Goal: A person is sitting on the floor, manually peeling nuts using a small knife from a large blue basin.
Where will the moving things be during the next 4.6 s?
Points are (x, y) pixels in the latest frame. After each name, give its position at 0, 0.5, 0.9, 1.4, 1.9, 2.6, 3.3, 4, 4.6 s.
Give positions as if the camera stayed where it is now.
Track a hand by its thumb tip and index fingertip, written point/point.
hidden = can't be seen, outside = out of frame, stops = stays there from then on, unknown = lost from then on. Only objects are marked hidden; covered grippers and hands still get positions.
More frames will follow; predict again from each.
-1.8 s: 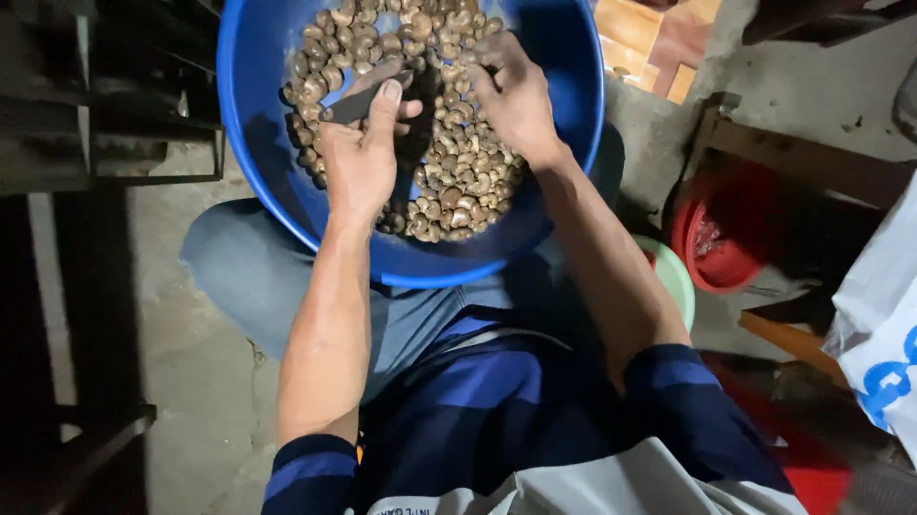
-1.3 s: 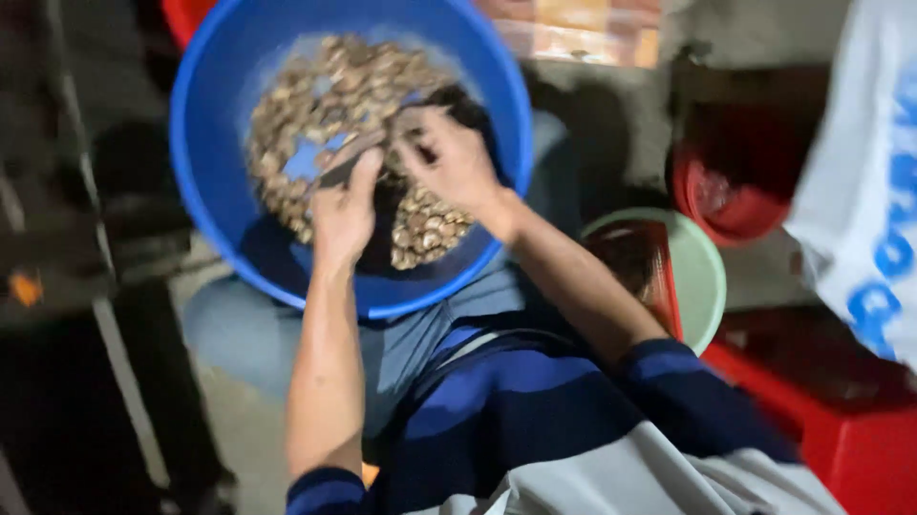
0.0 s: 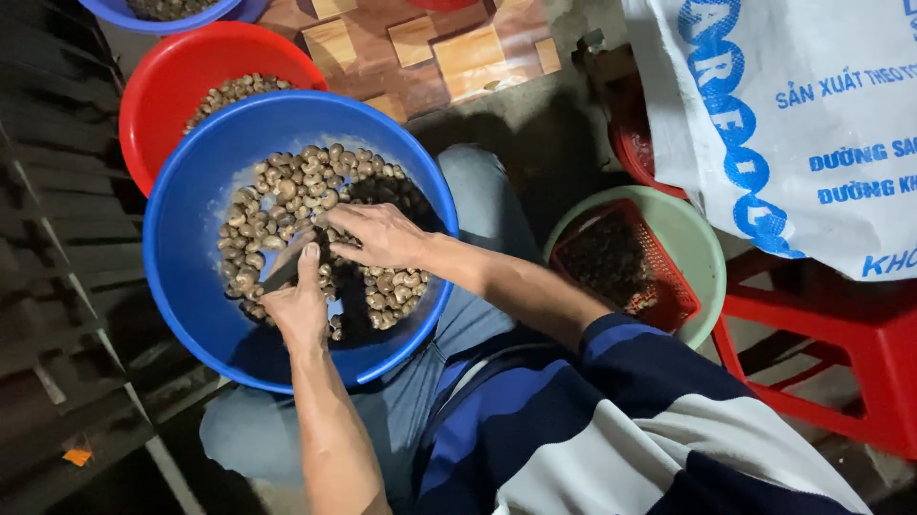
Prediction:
left hand: (307, 243)/(302, 233) (307, 237)/(290, 238) (313, 237)/(306, 241) (314, 238)/(309, 237) (301, 222)/(321, 267) (310, 236)/(314, 244) (324, 245)/(316, 242) (325, 242)/(320, 244) (326, 244)/(325, 243)
right hand: (333, 245)/(322, 219) (328, 241)/(319, 217) (330, 244)/(326, 220) (338, 243)/(332, 219) (339, 250)/(335, 225) (338, 248)/(343, 223) (338, 252)/(333, 222) (335, 254)/(340, 229) (339, 252)/(351, 231)

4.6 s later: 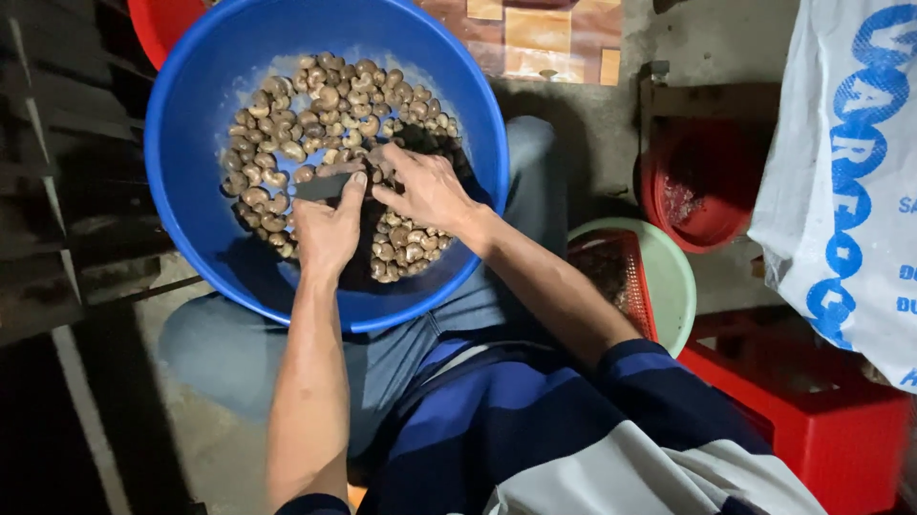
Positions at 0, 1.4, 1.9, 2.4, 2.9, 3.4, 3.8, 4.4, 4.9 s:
small dark knife: (327, 186) (316, 188) (316, 187) (321, 189) (322, 190) (293, 195) (236, 211) (248, 203) (260, 196)
left hand: (360, 175)/(356, 174) (366, 151)/(318, 172) (351, 171)/(352, 167) (357, 171)/(355, 164) (360, 168)/(359, 162) (326, 180)/(328, 164) (266, 185)/(258, 166) (273, 186)/(267, 166) (277, 183)/(276, 167)
right hand: (371, 188)/(390, 170) (371, 187)/(377, 159) (371, 188)/(372, 157) (372, 184)/(370, 152) (374, 185)/(371, 150) (405, 167)/(406, 136) (612, 205)/(598, 202) (571, 160)/(587, 131) (343, 181)/(329, 171)

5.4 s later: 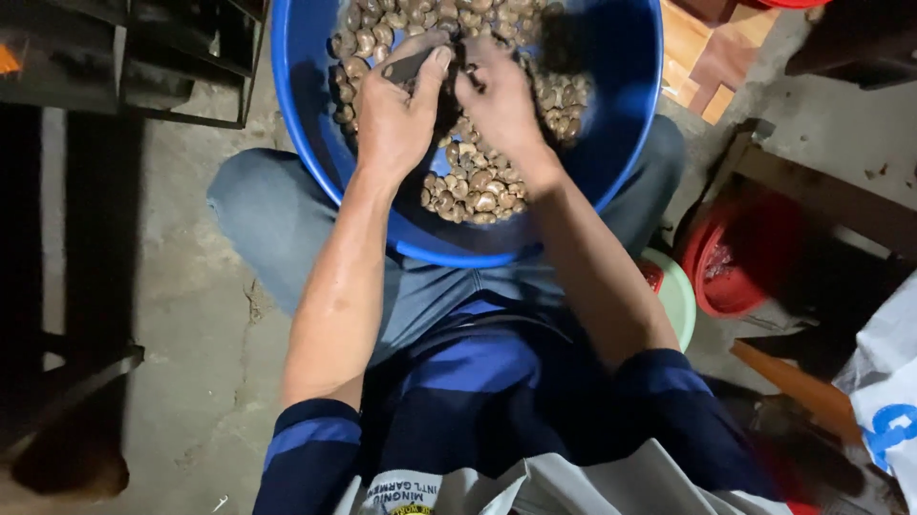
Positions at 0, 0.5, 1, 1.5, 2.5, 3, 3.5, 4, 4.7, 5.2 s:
small dark knife: (413, 64) (421, 84) (424, 86) (428, 86) (427, 86) (423, 86) (429, 84) (430, 80) (429, 85) (435, 88)
left hand: (441, 61)/(442, 41) (469, 84)/(476, 67) (475, 90)/(485, 72) (475, 89)/(483, 71) (474, 89)/(480, 74) (472, 88)/(479, 75) (468, 84)/(478, 74) (467, 74)/(476, 64) (469, 83)/(473, 72) (479, 85)/(484, 76)
right hand: (459, 79)/(458, 41) (492, 86)/(489, 47) (486, 98)/(491, 46) (490, 100)/(493, 51) (488, 102)/(484, 62) (486, 107)/(497, 61) (482, 106)/(502, 64) (496, 98)/(511, 53) (493, 93)/(511, 62) (502, 89)/(507, 56)

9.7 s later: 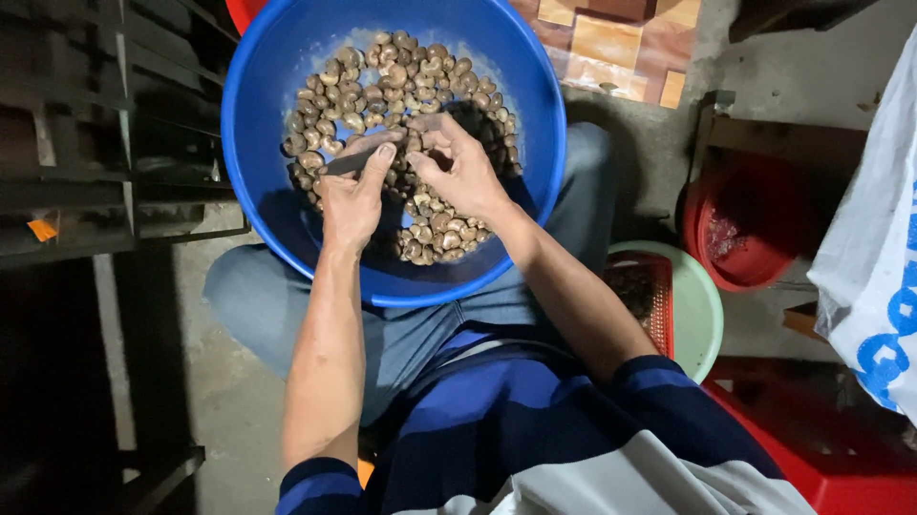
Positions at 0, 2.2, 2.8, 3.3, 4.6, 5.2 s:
small dark knife: (354, 162) (296, 162) (282, 163) (312, 152) (334, 158) (340, 161)
left hand: (389, 149)/(397, 138) (323, 143)/(328, 132) (314, 139)/(317, 120) (340, 140)/(354, 141) (372, 148)/(376, 134) (375, 150)/(380, 137)
right hand: (415, 156)/(413, 127) (622, 271)/(615, 264) (572, 158)/(567, 142) (443, 229)/(426, 210) (401, 157)/(391, 121) (399, 160)/(392, 135)

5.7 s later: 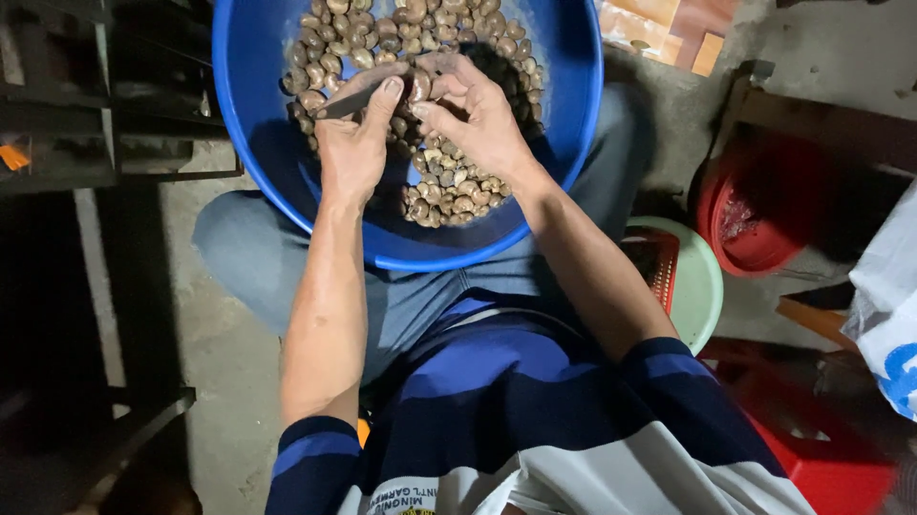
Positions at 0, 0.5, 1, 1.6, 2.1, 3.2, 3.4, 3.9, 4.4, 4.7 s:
small dark knife: (354, 102) (369, 106) (363, 105) (367, 111) (372, 110) (365, 113) (364, 108) (372, 114) (366, 105) (347, 100)
left hand: (397, 89)/(402, 73) (410, 97)/(414, 81) (407, 96)/(412, 80) (415, 101)/(418, 86) (415, 101)/(418, 85) (412, 101)/(419, 89) (411, 100)/(417, 85) (418, 104)/(423, 90) (409, 99)/(416, 83) (373, 83)/(390, 69)
right hand: (425, 114)/(423, 64) (420, 117)/(424, 68) (423, 105)/(438, 66) (425, 112)/(440, 65) (427, 113)/(433, 59) (436, 102)/(426, 61) (439, 103)/(424, 62) (445, 107)/(428, 60) (595, 107)/(606, 85) (672, 204)/(672, 204)

